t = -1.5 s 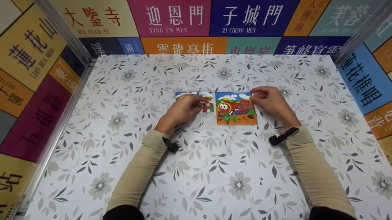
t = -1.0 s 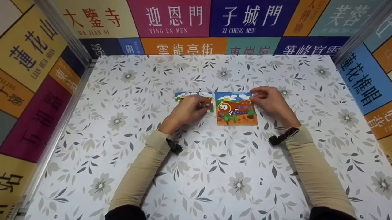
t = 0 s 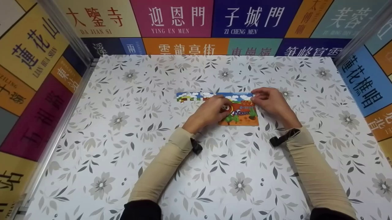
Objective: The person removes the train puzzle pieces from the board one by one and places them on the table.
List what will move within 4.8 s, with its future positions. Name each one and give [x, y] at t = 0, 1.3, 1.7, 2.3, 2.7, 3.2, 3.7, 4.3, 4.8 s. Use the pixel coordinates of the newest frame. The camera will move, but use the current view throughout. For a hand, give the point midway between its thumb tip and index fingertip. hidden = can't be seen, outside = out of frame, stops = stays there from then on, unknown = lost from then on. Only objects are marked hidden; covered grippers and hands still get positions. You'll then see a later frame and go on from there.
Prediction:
red train-body puzzle piece: [236, 109] [236, 109] [236, 109] [237, 108] [237, 107] [237, 107] [237, 105] [221, 93] [206, 95]
left hand: [235, 107] [241, 106] [242, 105] [241, 104] [241, 102] [241, 103] [241, 101] [224, 90] [209, 92]

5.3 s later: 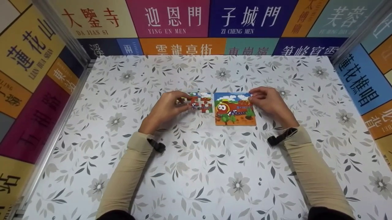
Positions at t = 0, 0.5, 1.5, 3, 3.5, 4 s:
left hand: [195, 100] [195, 106] [195, 105] [238, 114] [232, 108] [230, 106]

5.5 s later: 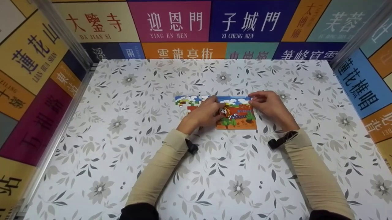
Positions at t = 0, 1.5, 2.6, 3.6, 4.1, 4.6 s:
train-face puzzle piece: [224, 111] [218, 108] [185, 106] [179, 110] stops
left hand: [230, 111] [223, 104] [191, 103] [185, 110] [183, 111] [186, 108]

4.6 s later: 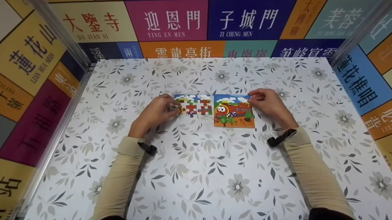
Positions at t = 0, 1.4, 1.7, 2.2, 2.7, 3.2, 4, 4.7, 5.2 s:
orange corner puzzle piece with cactus: [248, 122] [248, 122] [248, 122] [248, 122] [248, 122] [249, 121] [247, 118] [228, 111] [218, 108]
left hand: [184, 107] [243, 118] [248, 120] [249, 118] [251, 115] [249, 119] [249, 118] [230, 107] [220, 105]

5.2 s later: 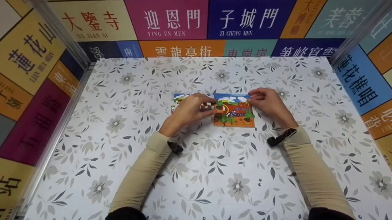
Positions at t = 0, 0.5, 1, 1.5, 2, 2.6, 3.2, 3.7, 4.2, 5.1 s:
orange corner puzzle piece with cactus: [218, 107] [207, 111] [207, 117] [207, 120] [208, 121] hidden hidden hidden hidden hidden
left hand: [220, 104] [211, 107] [211, 116] [210, 120] [212, 120] [227, 118] [240, 116] [241, 116] [241, 115] [243, 120]

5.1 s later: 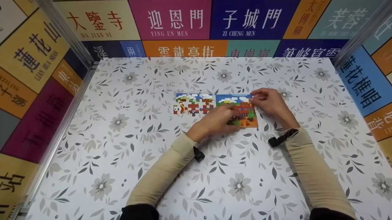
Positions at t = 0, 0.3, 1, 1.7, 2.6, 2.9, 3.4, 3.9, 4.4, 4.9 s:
orange edge puzzle piece with green plant: [236, 122] [231, 118] [214, 110] [200, 107] [192, 118] [191, 121] [191, 122] [191, 122] hidden hidden
left hand: [245, 120] [241, 115] [222, 107] [205, 105] [200, 116] [199, 119] [197, 120] [199, 118] [213, 114] [225, 118]

